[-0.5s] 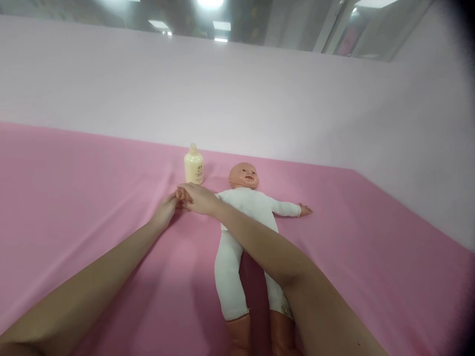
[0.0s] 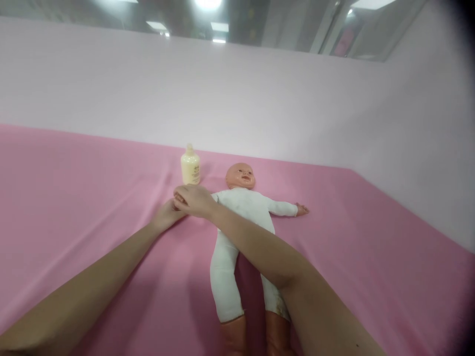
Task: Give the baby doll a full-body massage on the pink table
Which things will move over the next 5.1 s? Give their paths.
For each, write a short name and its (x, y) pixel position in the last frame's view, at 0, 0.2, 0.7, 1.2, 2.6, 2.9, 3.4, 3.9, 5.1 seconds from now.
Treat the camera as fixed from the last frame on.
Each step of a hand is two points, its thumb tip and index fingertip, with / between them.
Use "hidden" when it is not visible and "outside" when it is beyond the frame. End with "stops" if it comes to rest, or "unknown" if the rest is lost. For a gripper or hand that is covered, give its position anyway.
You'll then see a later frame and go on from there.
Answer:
left hand: (193, 208)/(191, 204) (186, 196)/(188, 201) (182, 198)/(184, 197) (194, 208)/(192, 201) (194, 207)/(193, 199) (191, 204)/(190, 198) (182, 192)/(181, 201) (180, 194)/(177, 193) (182, 197)/(180, 192)
right hand: (172, 199)/(176, 200) (174, 196)/(166, 190) (183, 200)/(181, 193) (177, 193)/(180, 200) (180, 189)/(177, 196) (183, 185)/(175, 187) (185, 193)/(180, 187) (183, 204)/(185, 198) (185, 201)/(186, 198)

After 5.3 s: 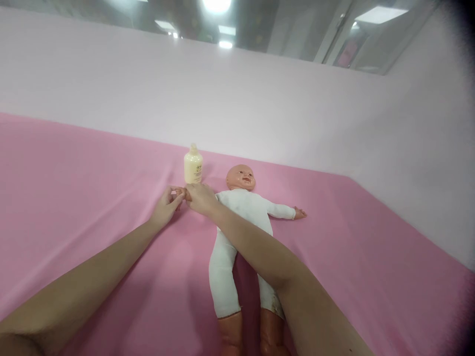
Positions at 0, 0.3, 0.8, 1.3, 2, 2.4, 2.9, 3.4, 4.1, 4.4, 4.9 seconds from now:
baby doll in white outfit: (243, 220) (243, 219) (243, 219) (243, 219) (243, 219) (244, 220) (245, 227) (258, 239) (249, 224) stops
left hand: (184, 193)/(182, 192) (184, 194)/(187, 188) (187, 198)/(184, 194) (182, 195)/(189, 185) (181, 191)/(182, 182) (186, 192)/(186, 186) (211, 217)/(215, 202) outside/(271, 305) (254, 351)/(282, 345) (245, 338)/(277, 339) (248, 334)/(267, 300)
right hand: (187, 197)/(186, 194) (185, 200)/(186, 198) (185, 199)/(187, 196) (183, 200)/(185, 193) (177, 200)/(177, 194) (183, 211)/(186, 195) outside/(206, 305) outside/(227, 306) outside/(244, 327) outside/(253, 326) outside/(259, 320)

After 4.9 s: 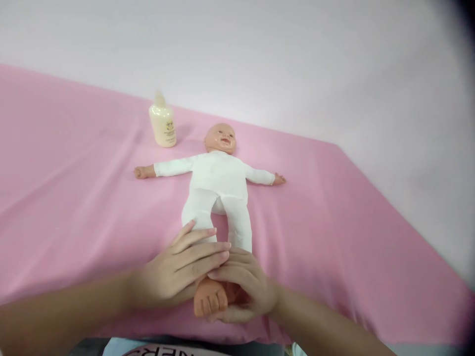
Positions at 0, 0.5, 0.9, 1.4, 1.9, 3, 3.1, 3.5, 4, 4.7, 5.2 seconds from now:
left hand: (207, 282)/(226, 255) (213, 306)/(217, 264) (210, 339)/(216, 271) (204, 305)/(213, 288) (216, 316)/(211, 293) (199, 317)/(215, 301) (199, 320)/(219, 303) (214, 323)/(207, 303) (196, 332)/(196, 305) (206, 302)/(211, 254) (211, 279)/(206, 269)
right hand: (210, 326)/(208, 274) (207, 327)/(198, 272) (209, 329)/(198, 278) (211, 321)/(206, 283) (206, 327)/(213, 299) (208, 319)/(226, 291) (198, 320)/(224, 293) (194, 317)/(218, 294) (198, 322)/(220, 292) (211, 291)/(210, 288) (221, 284)/(206, 284)

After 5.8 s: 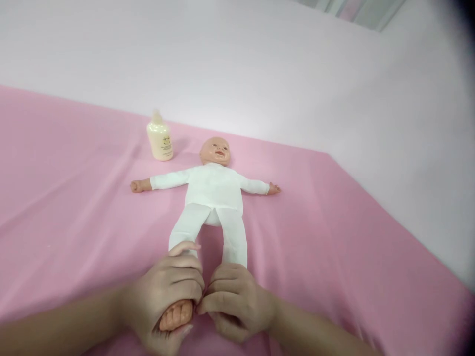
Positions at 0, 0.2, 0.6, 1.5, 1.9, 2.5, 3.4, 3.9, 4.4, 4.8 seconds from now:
left hand: (191, 315)/(198, 312) (192, 309)/(199, 315) (196, 321)/(194, 320) (201, 329)/(193, 337) (201, 327)/(210, 332) (200, 313)/(234, 301) (202, 311)/(227, 278) (203, 313)/(228, 289) (203, 314)/(224, 301) (202, 314)/(224, 300)
right hand: (211, 311)/(199, 314) (214, 305)/(203, 309) (229, 241)/(225, 225) (234, 231)/(242, 208) (236, 228)/(245, 209) (262, 237)/(250, 222) (231, 282)/(230, 276) (224, 326)/(232, 280) (223, 315)/(227, 289) (229, 325)/(228, 295)

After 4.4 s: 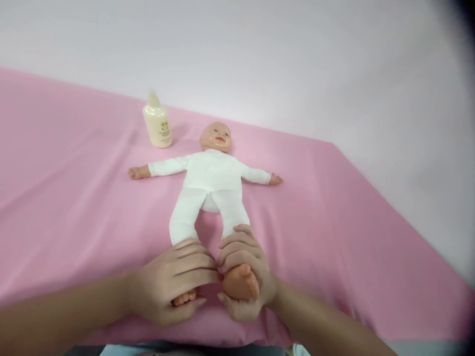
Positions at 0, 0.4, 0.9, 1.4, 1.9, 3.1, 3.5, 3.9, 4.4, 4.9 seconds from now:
left hand: (202, 295)/(224, 283) (202, 295)/(224, 282) (201, 294)/(224, 283) (206, 302)/(229, 295) (208, 301)/(229, 292) (205, 304)/(227, 301) (195, 298)/(220, 288) (196, 293)/(221, 277) (196, 290)/(217, 276) (196, 294)/(221, 280)
right hand: (222, 296)/(226, 272) (228, 305)/(227, 277) (232, 281)/(237, 270) (262, 274)/(242, 261) (247, 274)/(244, 261) (261, 302)/(224, 279) (211, 298)/(218, 252) (216, 276)/(221, 255) (214, 270)/(225, 257) (219, 293)/(230, 263)

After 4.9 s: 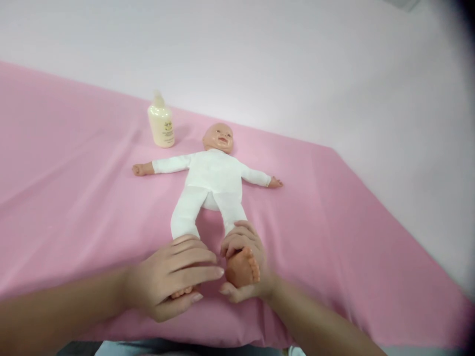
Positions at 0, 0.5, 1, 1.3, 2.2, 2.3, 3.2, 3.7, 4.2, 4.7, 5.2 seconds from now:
left hand: (197, 288)/(222, 275) (198, 289)/(223, 273) (199, 293)/(199, 298) (200, 290)/(205, 300) (210, 289)/(214, 312) (210, 289)/(213, 310) (209, 252)/(203, 261) (203, 286)/(205, 268) (209, 281)/(207, 255) (211, 288)/(207, 278) (202, 277)/(207, 286)
right hand: (219, 288)/(230, 259) (218, 286)/(221, 275) (225, 307)/(224, 292) (219, 299)/(215, 296) (207, 298)/(216, 303) (203, 306)/(210, 307) (220, 246)/(213, 249) unknown

